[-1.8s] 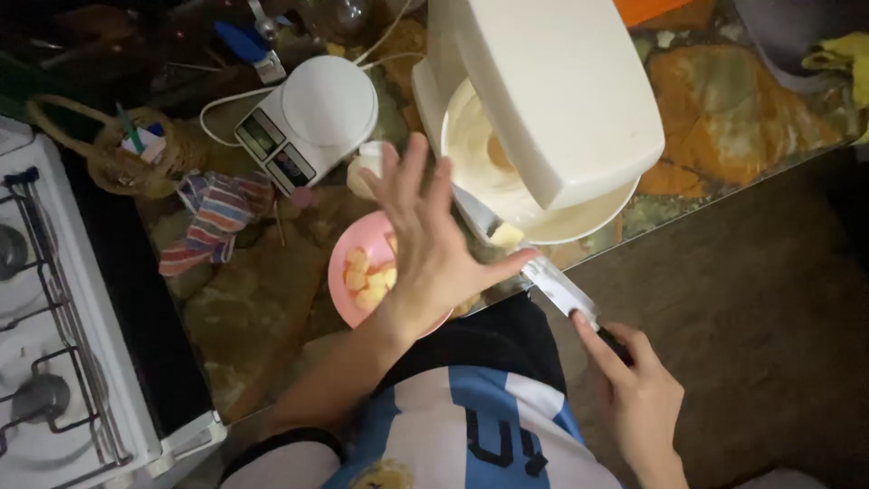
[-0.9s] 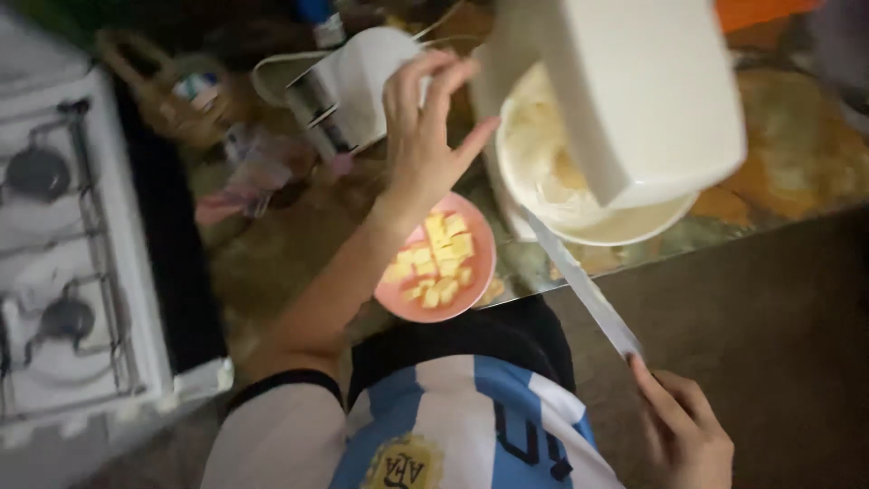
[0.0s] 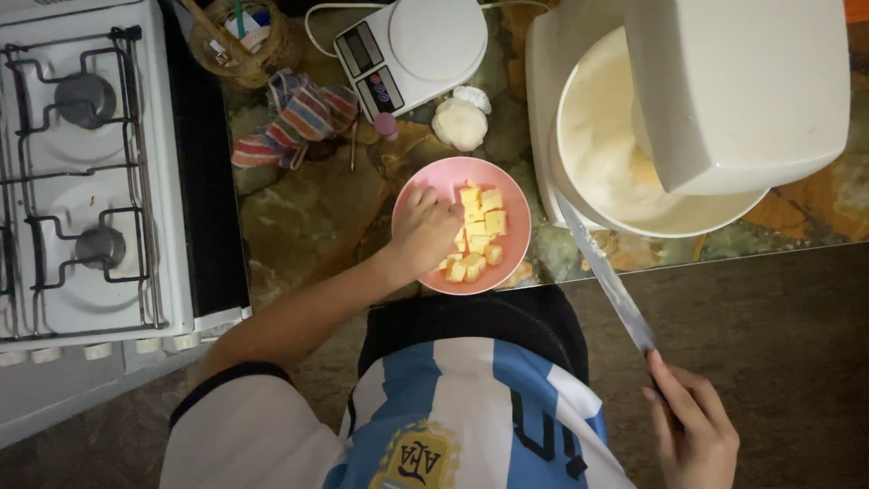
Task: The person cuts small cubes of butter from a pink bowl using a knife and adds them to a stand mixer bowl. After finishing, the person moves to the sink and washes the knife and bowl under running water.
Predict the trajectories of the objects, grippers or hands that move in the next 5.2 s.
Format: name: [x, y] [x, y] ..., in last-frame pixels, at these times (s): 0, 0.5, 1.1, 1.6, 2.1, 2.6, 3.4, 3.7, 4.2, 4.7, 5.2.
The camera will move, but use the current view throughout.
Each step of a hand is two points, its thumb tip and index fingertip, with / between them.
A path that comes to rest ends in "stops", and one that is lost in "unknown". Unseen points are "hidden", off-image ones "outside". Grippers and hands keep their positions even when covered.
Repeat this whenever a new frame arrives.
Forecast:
long kitchen knife with black handle: [621, 297] [619, 296] [610, 294] [596, 272] [614, 254] [621, 245] [619, 235] [616, 231] [615, 231] [626, 268] [621, 309]
yellow butter cube: hidden hidden [465, 209] [563, 188] [588, 179] [604, 174] [608, 164] [607, 162] [618, 160] [608, 185] [575, 128]
left hand: [449, 243]/[453, 212] [469, 254]/[457, 208] [469, 227]/[457, 217] [569, 214]/[583, 187] [588, 195]/[604, 173] [605, 189]/[616, 165] [609, 190]/[624, 148] [605, 188]/[618, 151] [591, 173]/[599, 129] [638, 214]/[589, 83] [552, 118]/[533, 63]
right hand: [651, 387]/[652, 356] [653, 388]/[653, 357] [642, 382]/[642, 343] [621, 369]/[622, 326] [630, 361]/[640, 316] [641, 356]/[648, 310] [639, 340]/[646, 294] [640, 335]/[640, 290] [635, 337]/[643, 294] [643, 353]/[667, 312] [645, 397]/[687, 352]

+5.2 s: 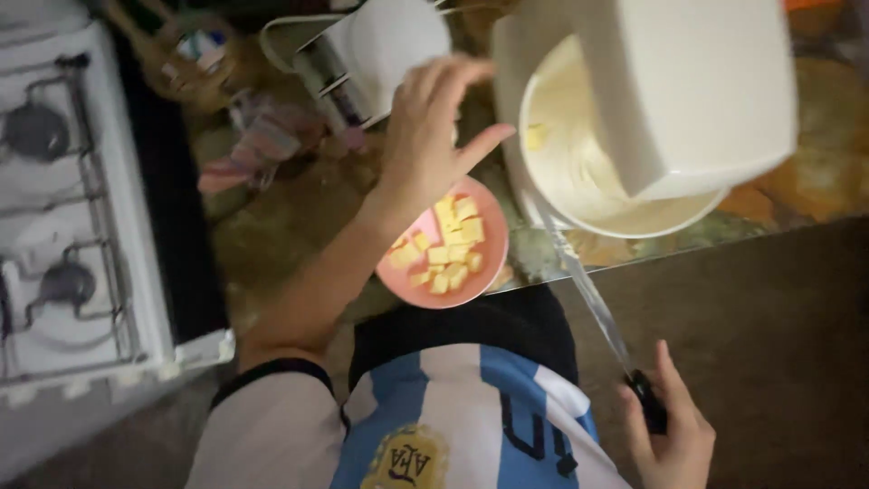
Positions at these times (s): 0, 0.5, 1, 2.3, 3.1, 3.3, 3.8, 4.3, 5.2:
yellow butter cube: hidden hidden hidden hidden [469, 223] [523, 175] [550, 109] hidden hidden
left hand: [514, 127]/[489, 74] [431, 228]/[426, 232] [423, 233]/[435, 209] [455, 227]/[436, 201] [466, 207]/[468, 208] [517, 172]/[514, 161] [360, 230]/[343, 194] [449, 264]/[468, 258] [471, 244]/[480, 233]
right hand: [626, 391]/[662, 345] [619, 380]/[650, 335] [619, 376]/[646, 331] [615, 374]/[627, 339] [620, 377]/[634, 340] [624, 387]/[637, 350] [631, 380]/[643, 346] [623, 375]/[640, 338] [630, 381]/[649, 345]

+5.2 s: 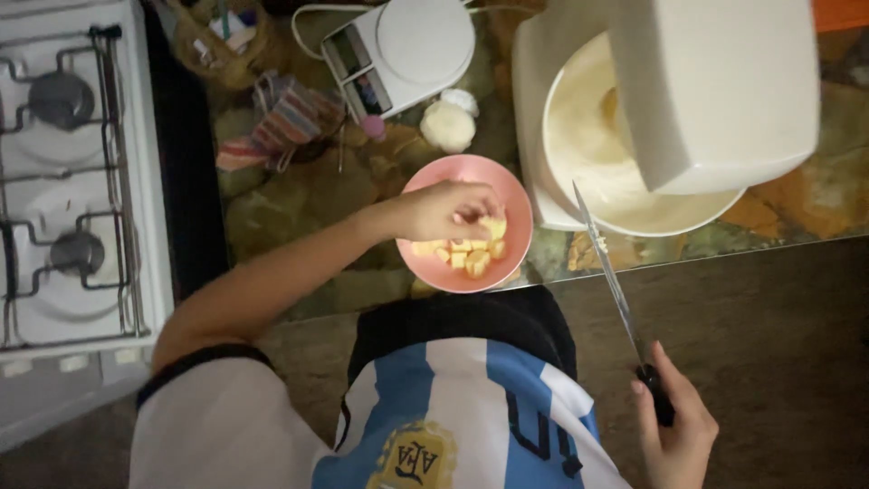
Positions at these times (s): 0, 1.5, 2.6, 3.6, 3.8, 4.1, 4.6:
long kitchen knife with black handle: [621, 299] [613, 299] [607, 253] [604, 239] [604, 243] [612, 244] [604, 262]
yellow butter cube: hidden hidden [574, 172] [597, 169] [595, 167] [597, 159] [592, 182]
left hand: [490, 236]/[499, 226] [478, 259]/[483, 258] [575, 182]/[585, 156] [591, 184]/[598, 156] [587, 190]/[598, 158] [597, 182]/[607, 151] [613, 209]/[578, 47]
right hand: [639, 382]/[659, 348] [637, 385]/[650, 347] [625, 356]/[630, 312] [627, 340]/[631, 296] [626, 342]/[629, 299] [624, 343]/[631, 299] [626, 349]/[633, 308]

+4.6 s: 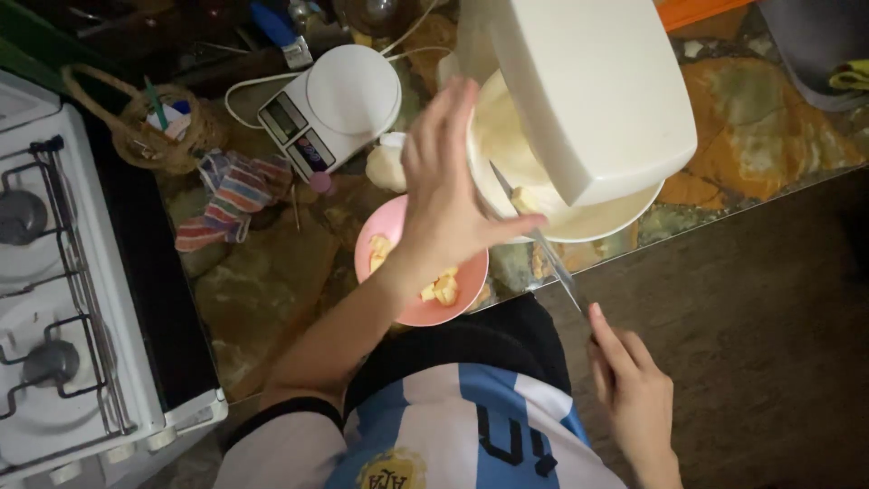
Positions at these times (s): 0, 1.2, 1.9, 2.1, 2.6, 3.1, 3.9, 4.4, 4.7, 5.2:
long kitchen knife with black handle: [559, 269] [567, 305] [558, 307] [565, 307] [583, 315] [574, 314] [559, 311] [547, 270] [553, 265] [555, 262]
yellow butter cube: hidden hidden hidden hidden hidden hidden [399, 242] [484, 193] [507, 187] [507, 187]
left hand: [548, 223]/[471, 91] [409, 244]/[409, 251] [416, 261]/[408, 250] [431, 264]/[417, 265] [482, 153]/[488, 152] [400, 230]/[410, 224] [392, 259]/[406, 236] [493, 209]/[498, 173] [512, 200]/[515, 164] [509, 195]/[520, 171]
right hand: [598, 349]/[593, 309] [604, 375]/[627, 325] [602, 381]/[618, 335] [606, 382]/[624, 336] [616, 394]/[638, 348] [612, 386]/[630, 343] [600, 385]/[613, 338] [584, 366]/[579, 324] [584, 359]/[581, 315] [591, 354]/[583, 313]

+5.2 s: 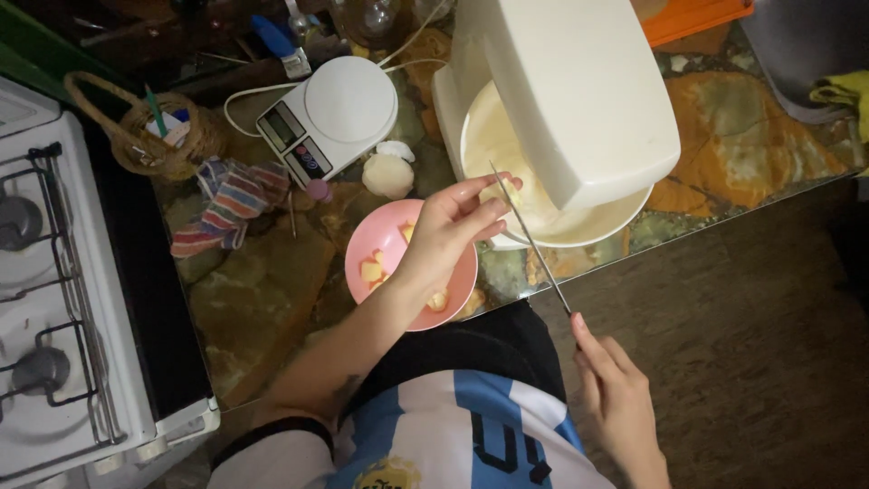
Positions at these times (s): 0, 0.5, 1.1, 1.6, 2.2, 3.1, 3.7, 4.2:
long kitchen knife with black handle: [547, 269] [548, 264] [542, 259] [538, 258] [542, 260] [650, 366] hidden hidden
yellow butter cube: [500, 196] [504, 197] [498, 197] [494, 198] [448, 212] [423, 206] [420, 224] [433, 227]
left hand: [502, 203]/[512, 180] [509, 210]/[523, 182] [501, 208]/[516, 185] [492, 209]/[508, 180] [442, 204]/[463, 196] [422, 209]/[434, 188] [426, 238]/[429, 205] [434, 243]/[437, 205]
right hand: [584, 359]/[576, 319] [583, 350]/[578, 311] [582, 345]/[573, 305] [585, 345]/[569, 301] [589, 354]/[581, 307] [729, 457]/[710, 408] unknown

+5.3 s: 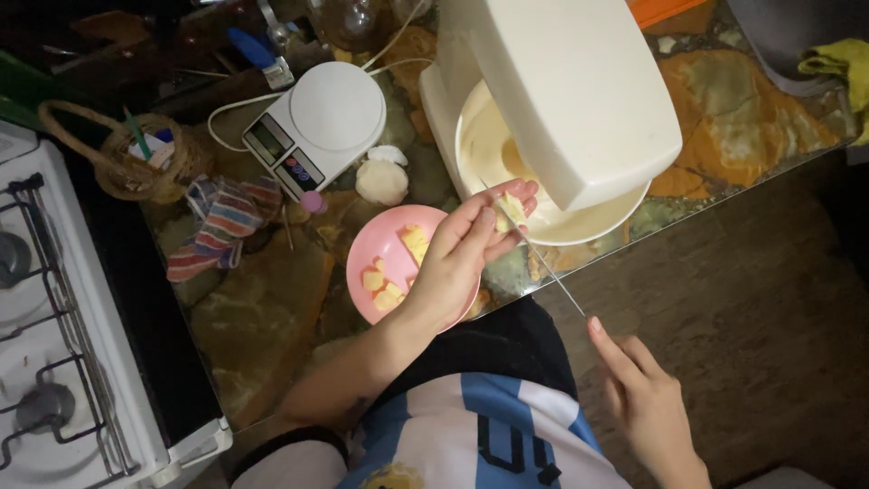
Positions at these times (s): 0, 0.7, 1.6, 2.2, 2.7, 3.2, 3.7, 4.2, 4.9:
long kitchen knife with black handle: [554, 277] [542, 273] [534, 273] [592, 300] [602, 287] [597, 304] [571, 312] [572, 311] [571, 297]
yellow butter cube: [508, 212] [495, 213] [487, 216] [558, 238] [541, 217] [493, 177] hidden hidden hidden
left hand: [490, 208]/[522, 186] [473, 211]/[506, 187] [485, 231]/[496, 194] [486, 183]/[461, 128] [560, 220]/[490, 136] [471, 166]/[426, 111] [379, 262]/[385, 271] [383, 259]/[387, 274] [485, 215]/[494, 207]
right hand: [612, 371]/[594, 325] [598, 357]/[579, 313] [611, 371]/[581, 320] [642, 391]/[628, 353] [663, 376]/[631, 327] [685, 413]/[639, 357] [634, 387]/[612, 355] [638, 384]/[617, 354] [620, 380]/[611, 338]

